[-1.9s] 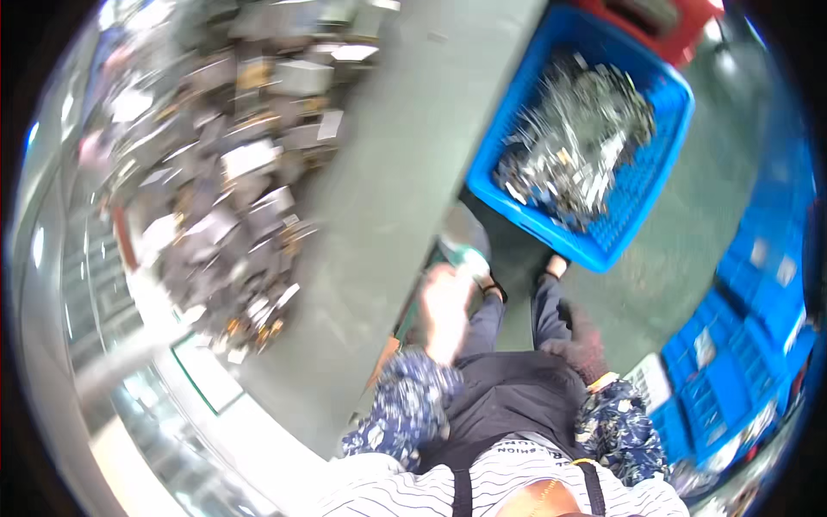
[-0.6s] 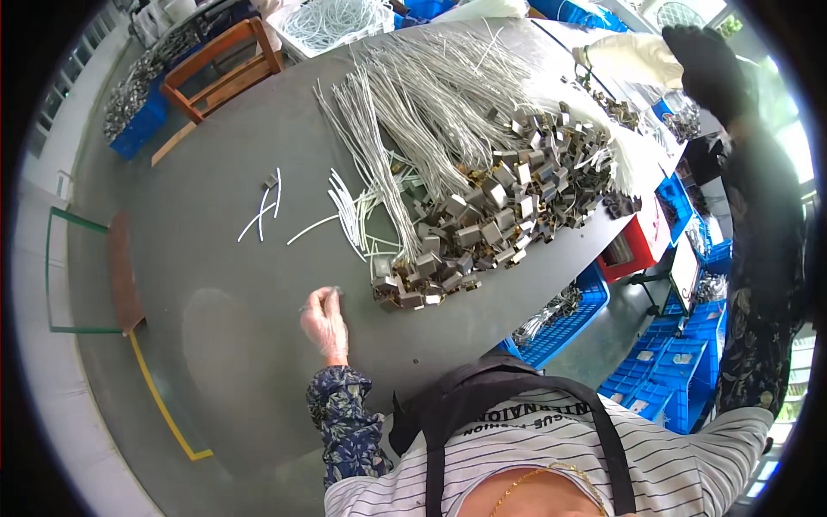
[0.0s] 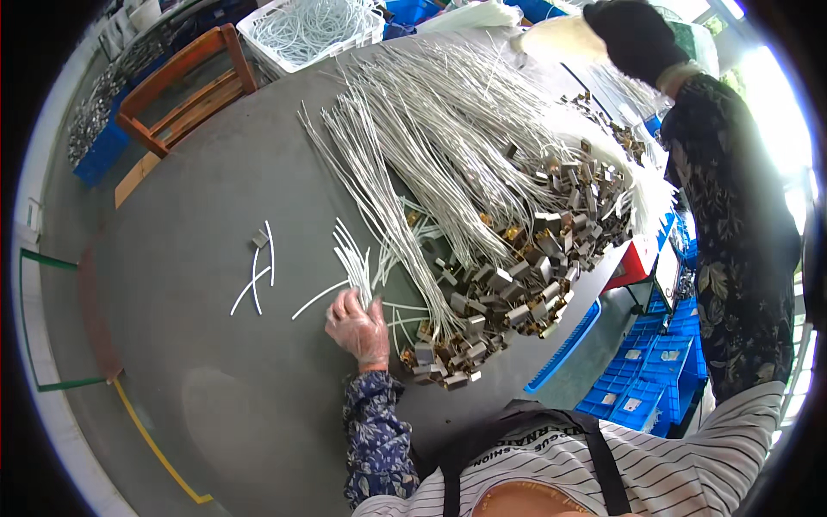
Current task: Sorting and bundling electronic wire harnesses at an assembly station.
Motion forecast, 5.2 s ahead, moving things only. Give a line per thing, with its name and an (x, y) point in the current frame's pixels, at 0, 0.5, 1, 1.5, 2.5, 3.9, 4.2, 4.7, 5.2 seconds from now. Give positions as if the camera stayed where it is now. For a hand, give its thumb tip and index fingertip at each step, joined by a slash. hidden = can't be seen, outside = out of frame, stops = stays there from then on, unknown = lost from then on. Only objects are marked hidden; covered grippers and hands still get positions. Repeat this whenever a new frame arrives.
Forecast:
large clear bottle with green handle: (563, 41) (605, 41) (596, 72) (537, 98) (535, 97) (687, 190) (547, 371) (488, 384) (458, 290)
bunch of short white sleeves: (353, 262) (360, 266) (359, 265) (358, 267) (347, 308) (343, 316) stops
left hand: (376, 302)/(357, 293) (374, 305)/(361, 298) (374, 305)/(360, 297) (374, 301)/(358, 293) (349, 340)/(339, 334) (361, 361)/(334, 359) (592, 386)/(586, 352) (529, 377)/(522, 377) (454, 281)/(451, 284)
right hand: (605, 28)/(590, 14) (632, 40)/(618, 22) (626, 46)/(614, 33) (578, 57)/(564, 49) (592, 56)/(589, 59) (679, 222)/(688, 199) (581, 391)/(581, 362) (489, 394)/(495, 375) (477, 422)/(470, 417)

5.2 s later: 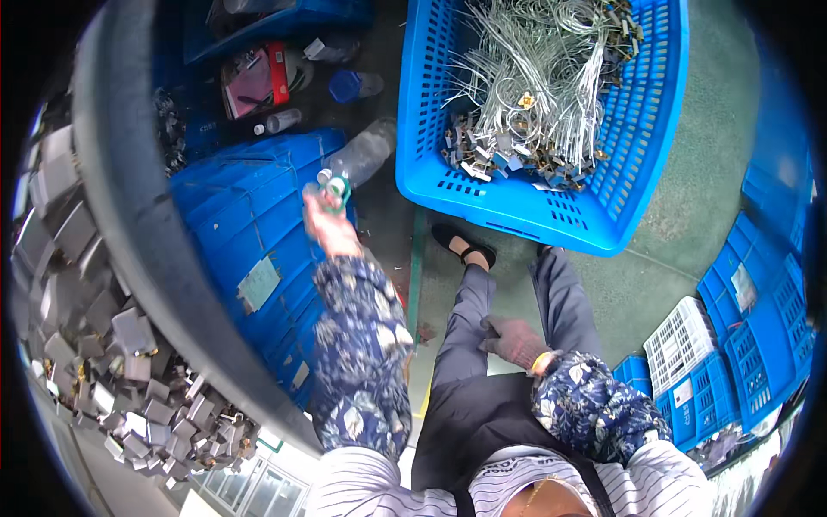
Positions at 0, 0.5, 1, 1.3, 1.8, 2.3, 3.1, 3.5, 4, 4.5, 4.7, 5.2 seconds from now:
large clear bottle with green handle: (360, 155) (361, 132) (361, 132) (361, 132) hidden hidden hidden hidden hidden hidden hidden hidden
translucent plastic tumbler: (366, 85) (366, 85) (359, 83) (318, 39) (556, 423) outside (313, 509) (276, 496) (260, 484) (324, 516) outside outside
blue snap-on lid: (344, 87) (344, 87) (338, 72) (304, 70) (538, 402) outside (313, 505) (275, 483) (255, 476) outside outside outside
left hand: (302, 195)/(315, 187) (312, 122)/(285, 129) (358, 85)/(324, 83) (329, 78)/(277, 52) (524, 471)/(534, 462) outside (326, 514)/(279, 492) (303, 502)/(251, 483) (291, 489)/(234, 478) outside outside outside
right hand: (489, 348)/(492, 328) (479, 335)/(479, 316) (504, 315)/(509, 295) (480, 309)/(479, 289) (636, 301)/(576, 265) outside outside outside/(282, 515) outside outside outside outside

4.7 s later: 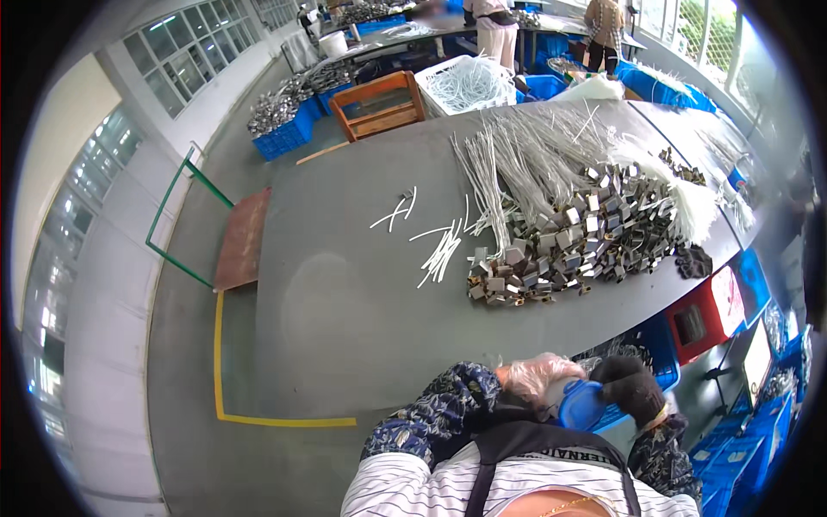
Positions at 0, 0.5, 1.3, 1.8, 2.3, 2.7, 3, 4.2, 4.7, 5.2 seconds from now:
translucent plastic tumbler: (561, 392) (592, 386) (684, 421) (775, 423) hidden hidden hidden hidden hidden hidden
blue snap-on lid: (581, 405) (610, 410) hidden hidden hidden hidden hidden hidden hidden hidden
left hand: (547, 411)/(585, 379) (594, 399)/(606, 372) (682, 373)/(669, 285) (738, 382)/(741, 291) (765, 369)/(754, 304) (791, 297)/(756, 267) (768, 307)/(738, 274) (766, 344)/(727, 291) (782, 319)/(742, 272) (753, 368)/(732, 309)
right hand: (606, 393)/(599, 381) (629, 388)/(634, 381) (627, 412)/(626, 414) (627, 408)/(628, 408) (627, 403)/(629, 402) (627, 402)/(628, 402) stops

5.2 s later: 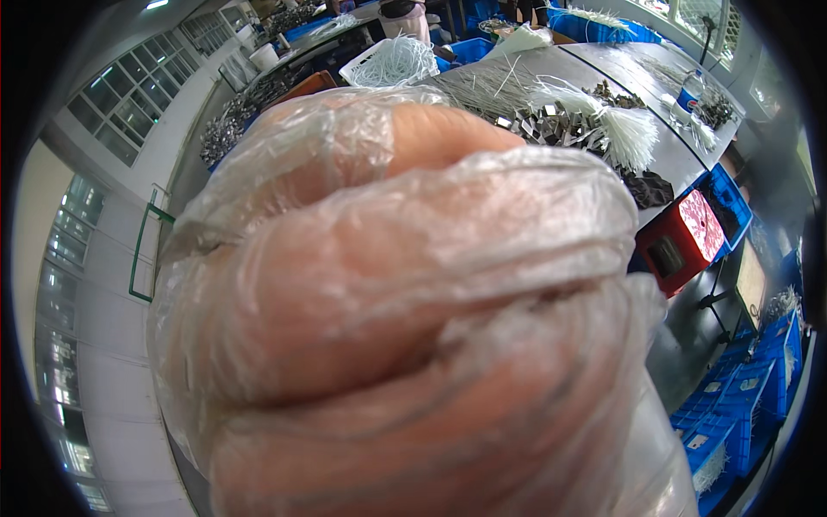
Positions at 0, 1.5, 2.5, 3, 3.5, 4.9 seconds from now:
translucent plastic tumbler: (656, 459) (509, 318) (548, 341) (551, 356) stops
blue snap-on lid: hidden (607, 329) (572, 353) (577, 356) (579, 339) (557, 330)
left hand: (499, 332)/(440, 243) (513, 346)/(504, 264) (551, 368)/(561, 310) (547, 396)/(574, 334) (548, 381)/(564, 327) (541, 362)/(542, 345)
right hand: (592, 347)/(595, 348) (626, 333)/(624, 331) (610, 314)/(604, 312) (605, 323)/(597, 301) (563, 376)/(584, 307) (599, 407)/(608, 399)

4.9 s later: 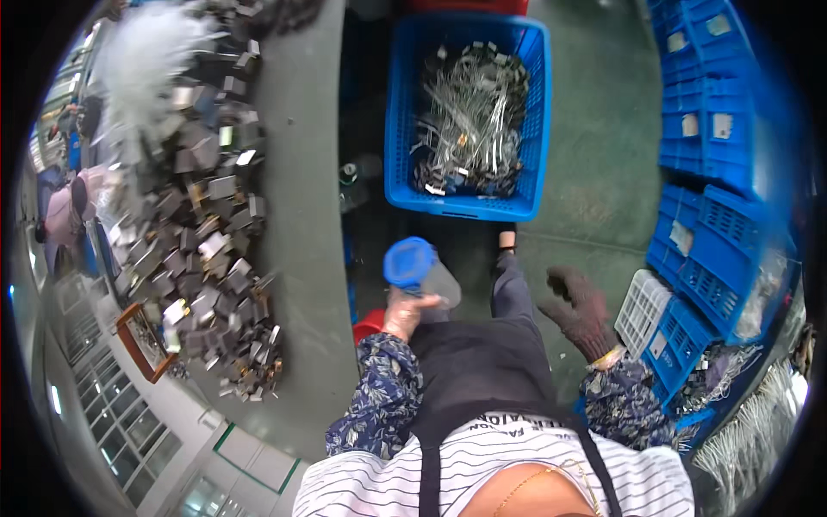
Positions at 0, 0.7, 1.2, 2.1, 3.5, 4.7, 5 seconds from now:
translucent plastic tumbler: (434, 284) (317, 195) (333, 157) (344, 159) hidden hidden hidden
blue snap-on lid: (408, 261) (286, 196) (315, 150) (327, 161) hidden hidden hidden
left hand: (437, 295)/(425, 267) (306, 200)/(302, 198) (331, 157)/(324, 155) (299, 181)/(304, 178) (364, 435)/(320, 387) (414, 401)/(449, 340) (491, 451)/(560, 396)
right hand: (542, 302)/(552, 266) (496, 281)/(498, 274) (481, 233)/(489, 232) (492, 253)/(493, 249) (360, 349)/(358, 342) (430, 319)/(452, 315) (565, 398)/(565, 387)

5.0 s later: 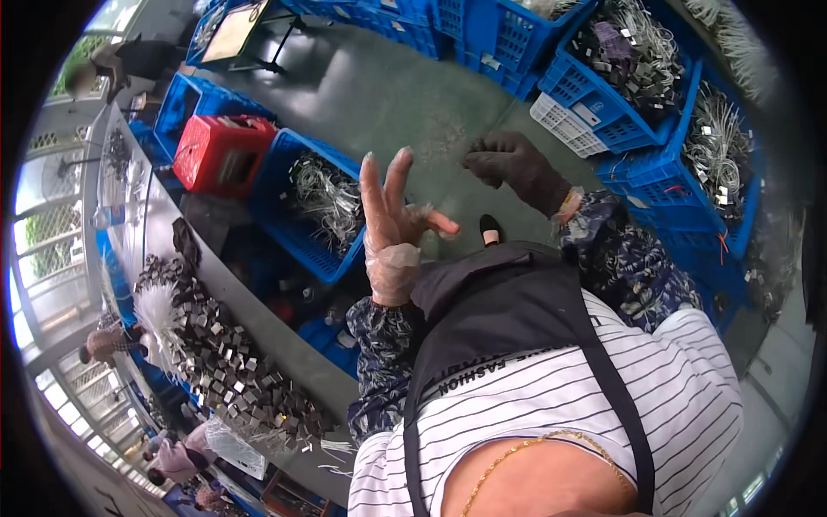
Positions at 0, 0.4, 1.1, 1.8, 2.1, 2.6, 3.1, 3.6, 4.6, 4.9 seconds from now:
purple work glove: (612, 43) (612, 43) (612, 43) (612, 43) (597, 26) (597, 112) (571, 237) (577, 214) (488, 172) (486, 205)
left hand: (418, 247)/(372, 158) (514, 160)/(480, 78) outside/(539, 16) (575, 60)/(570, 55) (582, 67)/(577, 66) (595, 122)/(593, 127) (564, 239)/(569, 245) (598, 212)/(589, 203) (505, 183)/(490, 161) (478, 223)/(458, 210)
right hand: (472, 165)/(468, 166) (518, 129)/(505, 133) (561, 51)/(561, 49) (597, 50)/(598, 47) (599, 30)/(595, 26) (607, 108)/(597, 111) (585, 231)/(571, 223) (580, 220)/(578, 216) (540, 205)/(518, 194) (512, 218)/(490, 201)

